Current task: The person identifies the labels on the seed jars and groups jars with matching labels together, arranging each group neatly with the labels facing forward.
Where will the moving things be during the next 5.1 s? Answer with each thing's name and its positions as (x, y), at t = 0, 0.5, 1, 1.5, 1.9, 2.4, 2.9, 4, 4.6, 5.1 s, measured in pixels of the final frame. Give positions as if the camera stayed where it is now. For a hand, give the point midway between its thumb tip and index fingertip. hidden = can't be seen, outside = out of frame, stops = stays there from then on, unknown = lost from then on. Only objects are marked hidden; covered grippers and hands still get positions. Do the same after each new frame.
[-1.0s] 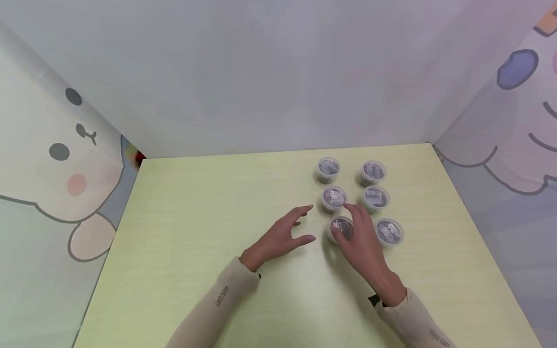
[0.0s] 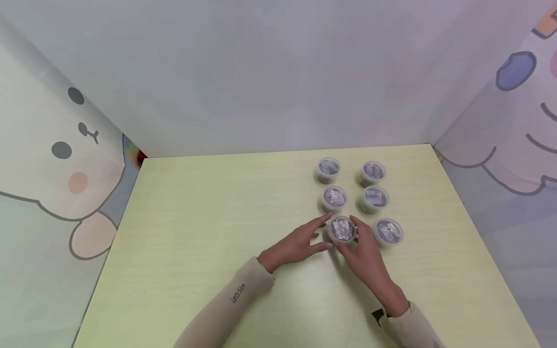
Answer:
clear lidded seed jar with red label: (341, 230) (341, 231) (330, 228) (316, 227) (304, 218) (300, 217) (299, 216) (296, 213) stops
left hand: (333, 232) (335, 233) (323, 227) (312, 223) (299, 214) (296, 214) (293, 210) (286, 208) stops
right hand: (346, 231) (346, 232) (333, 230) (321, 226) (315, 219) (308, 213) (310, 211) (306, 207) (305, 206) (301, 209)

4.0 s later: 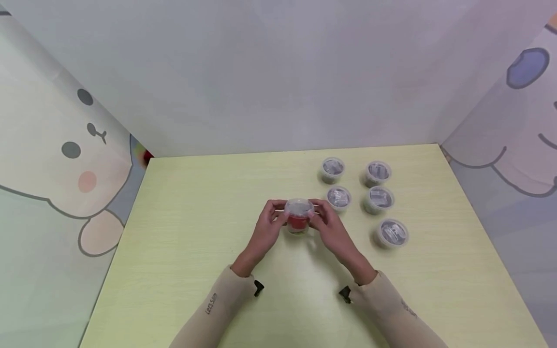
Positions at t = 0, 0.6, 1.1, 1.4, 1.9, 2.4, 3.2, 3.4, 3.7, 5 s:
clear lidded seed jar with red label: (298, 214) (297, 213) (297, 214) (297, 215) (294, 213) (290, 213) (259, 203) (249, 201) (241, 198) (227, 190)
left hand: (289, 208) (290, 208) (290, 211) (289, 209) (287, 208) (283, 207) (250, 197) (240, 196) (231, 194) (218, 187)
right hand: (309, 208) (308, 206) (304, 209) (306, 207) (304, 205) (298, 206) (264, 196) (254, 194) (245, 192) (230, 186)

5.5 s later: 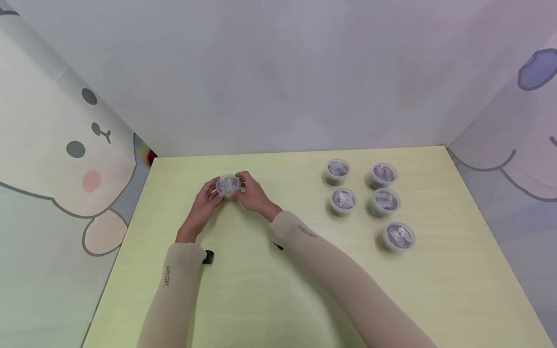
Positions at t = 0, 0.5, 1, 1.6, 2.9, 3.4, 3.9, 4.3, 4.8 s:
left hand: (218, 186) (216, 184) (211, 185) (205, 183) (267, 195) (281, 197) (296, 199) (308, 202) (320, 203)
right hand: (232, 183) (230, 181) (236, 179) (262, 175) (304, 183) (326, 185) (343, 190) (350, 196) (354, 202)

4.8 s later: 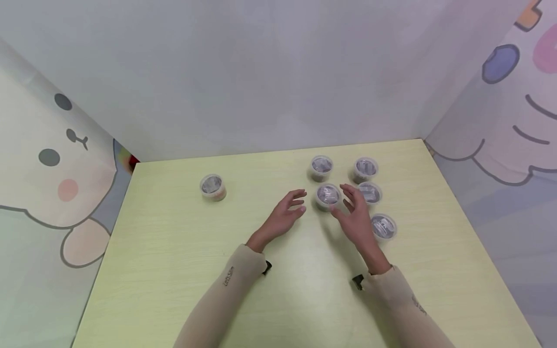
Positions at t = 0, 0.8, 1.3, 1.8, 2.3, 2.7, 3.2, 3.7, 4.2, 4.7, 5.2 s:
clear lidded seed jar with red label: (327, 197) (328, 197) (328, 197) (324, 199) (314, 202) (307, 206) (299, 208) (295, 210) (292, 213) stops
left hand: (306, 200) (319, 198) (322, 198) (316, 200) (306, 198) (302, 200) (294, 203) (290, 207) (287, 207) (285, 208) (282, 209)
right hand: (338, 197) (337, 199) (335, 198) (329, 198) (322, 200) (314, 202) (309, 203) (302, 205) stops

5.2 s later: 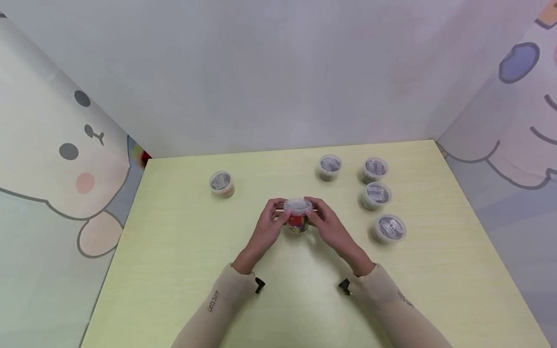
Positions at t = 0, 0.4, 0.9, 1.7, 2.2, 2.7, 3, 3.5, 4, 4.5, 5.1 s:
clear lidded seed jar with red label: (298, 213) (297, 214) (295, 213) (292, 214) (294, 215) (293, 214) (294, 215) (292, 215) (288, 211) (277, 205) (266, 197)
left hand: (289, 207) (291, 207) (290, 208) (287, 208) (286, 208) (287, 208) (287, 209) (287, 209) (283, 206) (272, 201) (261, 195)
right hand: (306, 205) (307, 205) (301, 207) (301, 207) (302, 207) (301, 206) (299, 208) (300, 206) (293, 206) (283, 200) (270, 194)

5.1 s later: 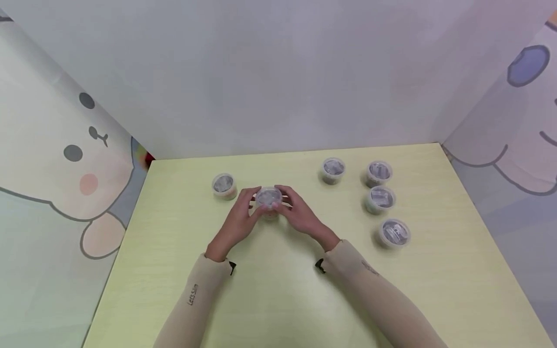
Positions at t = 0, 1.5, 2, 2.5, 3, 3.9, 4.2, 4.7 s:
clear lidded seed jar with red label: (269, 200) (255, 188) (253, 188) (250, 187) stops
left hand: (263, 198) (249, 189) (247, 189) (244, 187) (245, 187) (276, 196) (287, 197) (298, 193)
right hand: (273, 197) (257, 186) (255, 186) (252, 184) (254, 182) (297, 188) (314, 186) (331, 184)

